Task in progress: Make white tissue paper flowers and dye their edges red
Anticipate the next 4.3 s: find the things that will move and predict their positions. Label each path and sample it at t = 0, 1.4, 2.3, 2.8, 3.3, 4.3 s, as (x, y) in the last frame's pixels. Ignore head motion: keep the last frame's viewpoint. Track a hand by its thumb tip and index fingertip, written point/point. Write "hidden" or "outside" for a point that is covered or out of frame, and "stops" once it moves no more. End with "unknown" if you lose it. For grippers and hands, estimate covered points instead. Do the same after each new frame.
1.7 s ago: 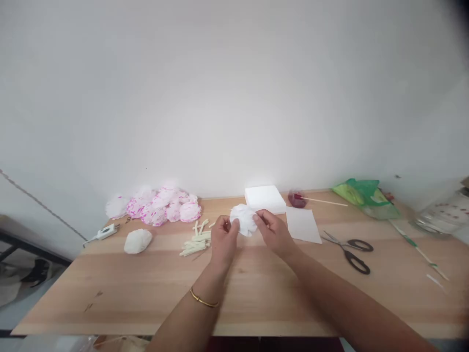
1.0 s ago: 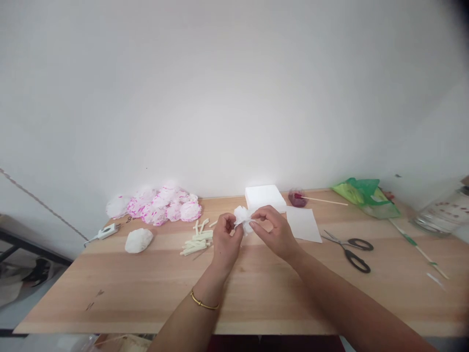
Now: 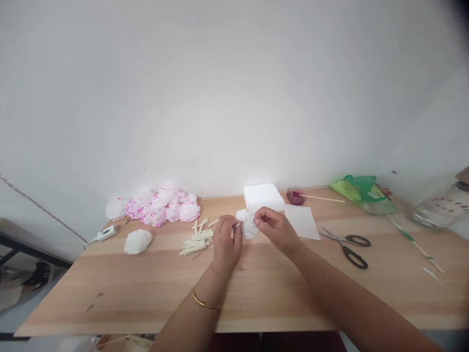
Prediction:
left hand: (241, 225)/(242, 227) (233, 218)/(231, 221) (237, 223)/(237, 224) (236, 221)/(235, 223) (236, 220)/(241, 223) (237, 222)/(236, 222)

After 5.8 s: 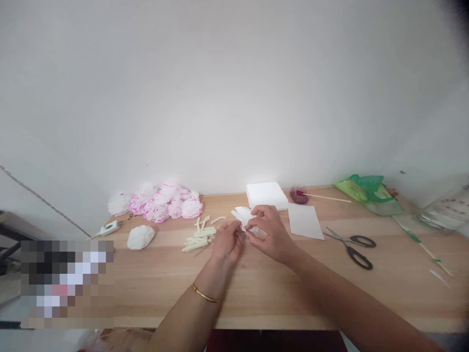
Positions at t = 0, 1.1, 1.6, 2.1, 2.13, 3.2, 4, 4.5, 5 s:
left hand: (242, 220)/(238, 225) (241, 219)/(236, 225) (238, 218)/(233, 225) (243, 222)/(243, 223) (244, 223)/(244, 223) (248, 227)/(251, 224) (248, 228)/(252, 227) stops
right hand: (251, 232)/(248, 231) (250, 229)/(250, 228) (256, 226)/(255, 225) (256, 225)/(252, 225) (256, 226)/(252, 225) (255, 223)/(252, 228) (257, 227)/(257, 228) stops

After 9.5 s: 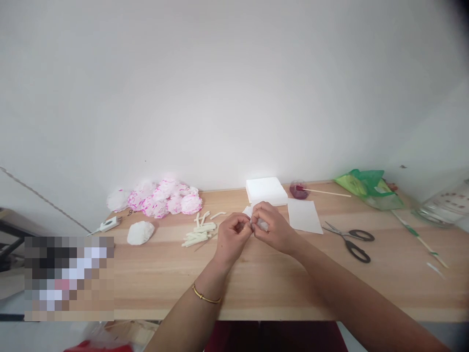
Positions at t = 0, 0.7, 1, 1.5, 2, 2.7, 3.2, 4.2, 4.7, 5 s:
white tissue paper flower: (251, 215) (251, 214) (252, 215) (251, 214) (252, 216) (251, 216) (247, 216) (256, 219) (245, 213) (241, 218)
left hand: (250, 225)/(252, 228) (250, 226)/(251, 229) (250, 225)/(251, 228) (250, 226)/(253, 230) (252, 224)/(253, 228) (249, 220)/(245, 220) (246, 221)/(250, 217) (250, 221)/(246, 221) (245, 217)/(242, 214) (241, 211)/(243, 208)
right hand: (254, 225)/(255, 226) (254, 225)/(256, 227) (256, 225)/(257, 227) (256, 225)/(257, 227) (256, 225)/(258, 226) (260, 220)/(261, 221) (261, 223)/(260, 223) (264, 208)/(261, 212) (257, 221)/(256, 218) (257, 225)/(254, 227)

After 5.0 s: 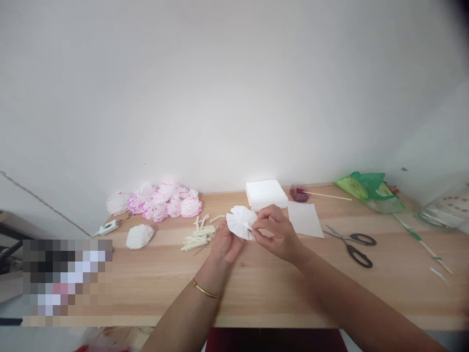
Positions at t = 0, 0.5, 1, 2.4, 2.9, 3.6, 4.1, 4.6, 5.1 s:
white tissue paper flower: (241, 222) (237, 226) (241, 228) (251, 226) (250, 220) (243, 217) (248, 227) stops
left hand: (241, 215)/(243, 211) (232, 212)/(241, 213) (238, 219)/(239, 217) (249, 229)/(249, 228) (249, 225)/(245, 223) (244, 220)/(239, 225) (250, 226)/(244, 219) (246, 226)/(247, 225) (248, 227)/(250, 228)
right hand: (256, 229)/(254, 232) (252, 238)/(248, 240) (254, 235)/(255, 236) (255, 228)/(252, 228) (257, 229)/(257, 226) (253, 231)/(250, 235) (258, 223)/(255, 224) (259, 228)/(258, 228) (258, 230)/(259, 232)

